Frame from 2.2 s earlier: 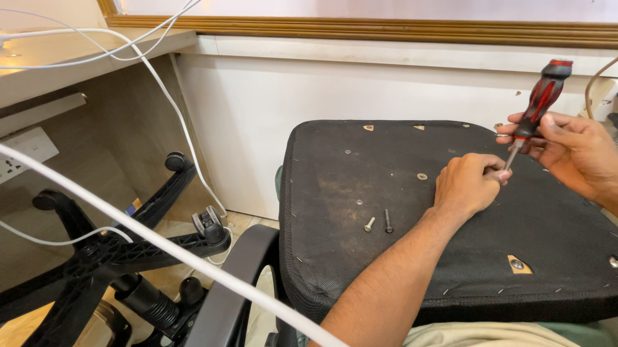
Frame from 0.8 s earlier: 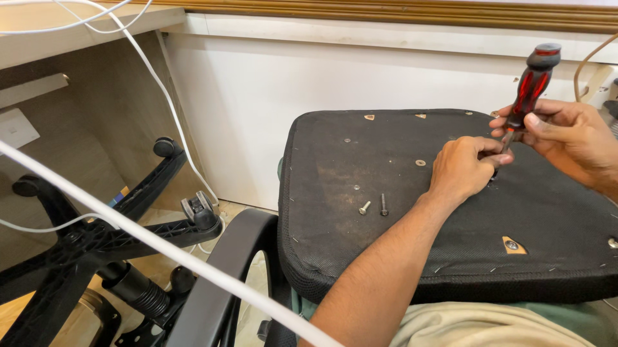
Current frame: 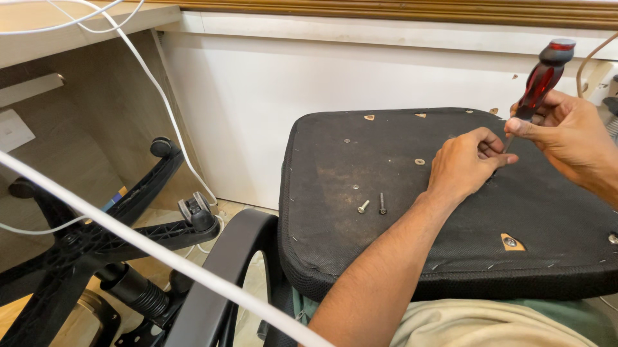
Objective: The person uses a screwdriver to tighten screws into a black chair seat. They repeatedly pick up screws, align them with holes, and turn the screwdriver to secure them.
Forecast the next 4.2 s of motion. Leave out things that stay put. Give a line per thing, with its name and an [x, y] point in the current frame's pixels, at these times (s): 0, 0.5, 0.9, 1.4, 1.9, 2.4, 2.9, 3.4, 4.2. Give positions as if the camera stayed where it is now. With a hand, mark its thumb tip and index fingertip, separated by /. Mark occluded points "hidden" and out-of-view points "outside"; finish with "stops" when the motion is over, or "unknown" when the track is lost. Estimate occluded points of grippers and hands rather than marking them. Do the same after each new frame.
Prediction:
left hand: [517, 161]/[500, 153] [504, 157]/[503, 155] [508, 159]/[501, 154] [500, 155]/[506, 153] [508, 159]/[504, 158] [503, 160]/[501, 159] [509, 158]/[506, 154] [516, 156]/[505, 151] [514, 156]/[502, 151]
right hand: [513, 125]/[516, 108] [529, 117]/[513, 104] [522, 123]/[521, 106] [523, 120]/[509, 106] [522, 122]/[508, 115] [529, 118]/[517, 109] [525, 120]/[509, 113] stops

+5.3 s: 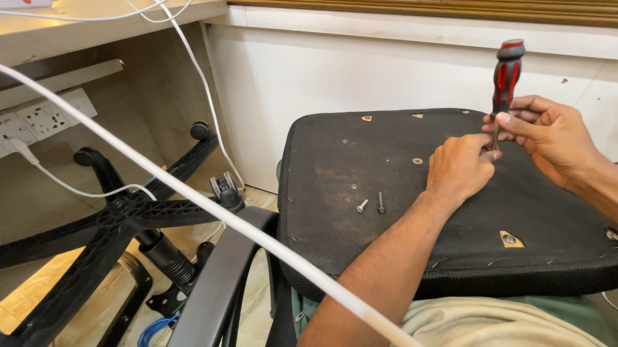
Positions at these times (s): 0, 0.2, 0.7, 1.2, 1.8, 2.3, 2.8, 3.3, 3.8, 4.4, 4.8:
red and black screwdriver: [503, 93] [499, 93] [521, 93] [504, 79] [483, 90] [504, 98] [511, 113] [502, 109] [511, 122] [520, 113] [553, 113]
black screw: hidden hidden hidden hidden hidden [486, 175] [491, 181] [496, 186] [510, 196] [507, 195] [505, 195]
left hand: [499, 154]/[493, 156] [493, 155]/[491, 158] [498, 158]/[496, 160] [484, 150]/[484, 148] [477, 156]/[473, 155] [491, 163]/[483, 164] [498, 178]/[495, 174] [503, 175]/[501, 171] [514, 181]/[518, 177] [520, 179]/[516, 176] [520, 185]/[512, 188]
right hand: [504, 118]/[499, 108] [501, 116]/[485, 111] [506, 118]/[508, 113] [496, 104]/[490, 99] [483, 110]/[480, 110] [495, 117]/[491, 131] [499, 134]/[503, 141] [498, 131]/[505, 131] [508, 139]/[518, 138] [515, 138]/[523, 133] [530, 140]/[547, 133]

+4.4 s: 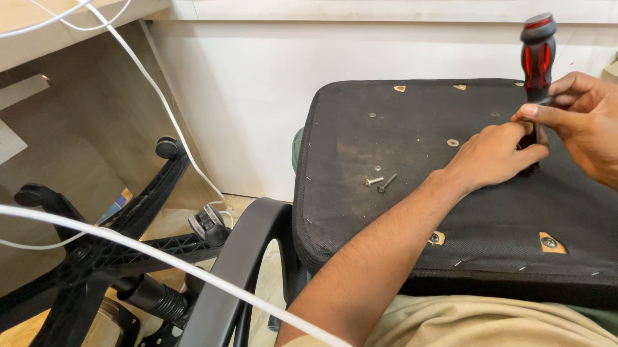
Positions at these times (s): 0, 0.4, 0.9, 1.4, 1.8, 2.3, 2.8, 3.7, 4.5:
red and black screwdriver: [538, 79] [572, 76] [558, 104] [557, 89] [595, 92] [589, 82] [606, 84] [559, 87] [571, 82]
left hand: [545, 151]/[536, 147] [543, 157]/[531, 160] [538, 169]/[533, 173] [536, 175]/[528, 175] [550, 173]/[549, 166] [544, 164]/[533, 165] [545, 171]/[540, 163] [532, 169]/[529, 166] [536, 170]/[524, 166]
right hand: [533, 107]/[542, 101] [548, 107]/[567, 98] [556, 102]/[536, 108] [557, 102]/[541, 109] [573, 110]/[579, 110] [591, 87]/[566, 95] [577, 102]/[589, 104] [575, 101]/[540, 102] [551, 106]/[554, 103]

